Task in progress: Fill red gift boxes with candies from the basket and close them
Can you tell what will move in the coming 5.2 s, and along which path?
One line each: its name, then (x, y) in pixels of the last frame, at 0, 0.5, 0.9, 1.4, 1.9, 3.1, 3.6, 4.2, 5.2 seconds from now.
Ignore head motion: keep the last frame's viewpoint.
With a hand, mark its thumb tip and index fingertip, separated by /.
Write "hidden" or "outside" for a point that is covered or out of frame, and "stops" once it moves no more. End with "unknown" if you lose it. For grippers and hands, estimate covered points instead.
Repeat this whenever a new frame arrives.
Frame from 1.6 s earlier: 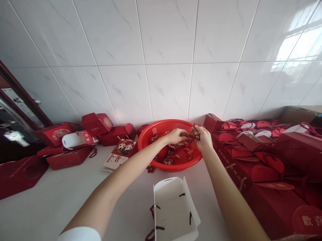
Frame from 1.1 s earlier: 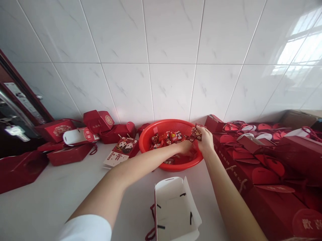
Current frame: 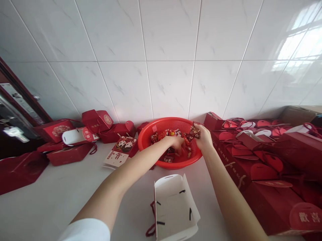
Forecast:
left hand: (179, 156)/(183, 154) (187, 130)/(189, 127) (179, 126)/(183, 123) (179, 139)/(179, 141) (175, 145)/(177, 139) (172, 140)/(172, 139) (174, 145)/(176, 139) (175, 140)/(178, 137) unknown

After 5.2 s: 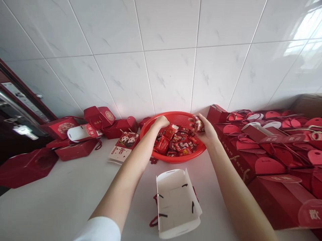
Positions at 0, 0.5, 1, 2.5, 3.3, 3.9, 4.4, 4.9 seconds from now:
handful of red wrapped candies: (198, 125) (198, 125) (198, 125) (198, 127) (201, 126) (192, 135) (183, 153) (174, 183)
red and white wrapped candy: hidden hidden hidden (167, 122) (171, 121) (169, 147) (167, 230) (167, 230)
right hand: (196, 114)/(194, 116) (198, 115)/(192, 117) (198, 114)/(193, 117) (197, 114)/(194, 118) (199, 112)/(193, 116) (186, 111)/(188, 123) (166, 131)/(177, 142) (174, 147)/(174, 154)

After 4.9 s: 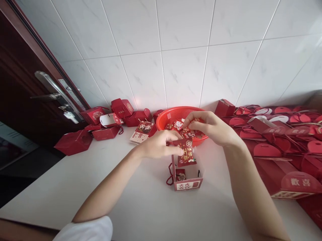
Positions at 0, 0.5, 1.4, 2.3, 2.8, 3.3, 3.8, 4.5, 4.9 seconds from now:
red gift box with white label: (187, 172) (187, 172) (182, 164) (183, 166) (185, 167) (184, 165) (184, 165) (187, 165) (187, 165)
handful of red wrapped candies: (186, 149) (183, 149) (181, 162) hidden hidden hidden hidden hidden hidden
right hand: (187, 124)/(186, 128) (186, 154)/(179, 152) (201, 153)/(197, 152) (188, 176)/(186, 170) (190, 165)/(194, 156) (194, 160)/(194, 163) (216, 149)/(216, 149) (194, 161)/(188, 157) (194, 161)/(189, 156)

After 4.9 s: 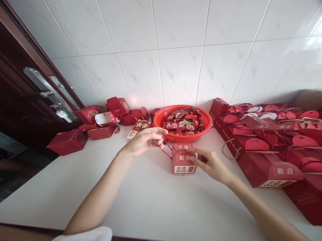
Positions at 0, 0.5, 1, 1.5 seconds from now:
red gift box with white label: (184, 160) (187, 156) (195, 157) (196, 156)
left hand: (163, 139)/(168, 136) (185, 143)/(190, 132) (193, 143)/(201, 123) (193, 148)/(192, 144)
right hand: (191, 157)/(185, 152) (194, 136)/(190, 132) (194, 137)/(194, 126) (194, 139)/(193, 130)

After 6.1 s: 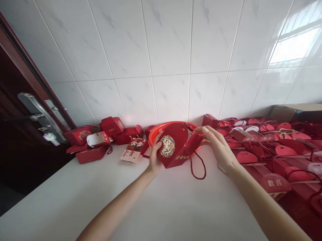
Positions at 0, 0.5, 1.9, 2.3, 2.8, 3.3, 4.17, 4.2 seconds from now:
red gift box with round gold emblem: (176, 145) (175, 151) (178, 178) (182, 185) (177, 189) (178, 197) (182, 184) (182, 185)
right hand: (203, 128)/(194, 133) (187, 137)/(185, 133) unknown

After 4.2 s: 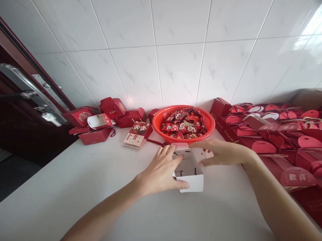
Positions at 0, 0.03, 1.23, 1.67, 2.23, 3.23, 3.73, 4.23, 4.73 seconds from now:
small bunch of red wrapped candies: hidden hidden (177, 118) (182, 117) (196, 114) (196, 117) stops
left hand: (187, 187)/(183, 162) (188, 189)/(185, 162) (177, 116)/(177, 118) (181, 115)/(181, 116) (186, 114)/(183, 116) (174, 134)/(170, 132) (174, 131)/(177, 126) (171, 116)/(173, 109) (165, 114)/(167, 114)
right hand: (199, 166)/(187, 150) (199, 163)/(188, 149) (187, 121)/(188, 120) (185, 118)/(187, 119) (197, 111)/(198, 114) (195, 111)/(196, 113) stops

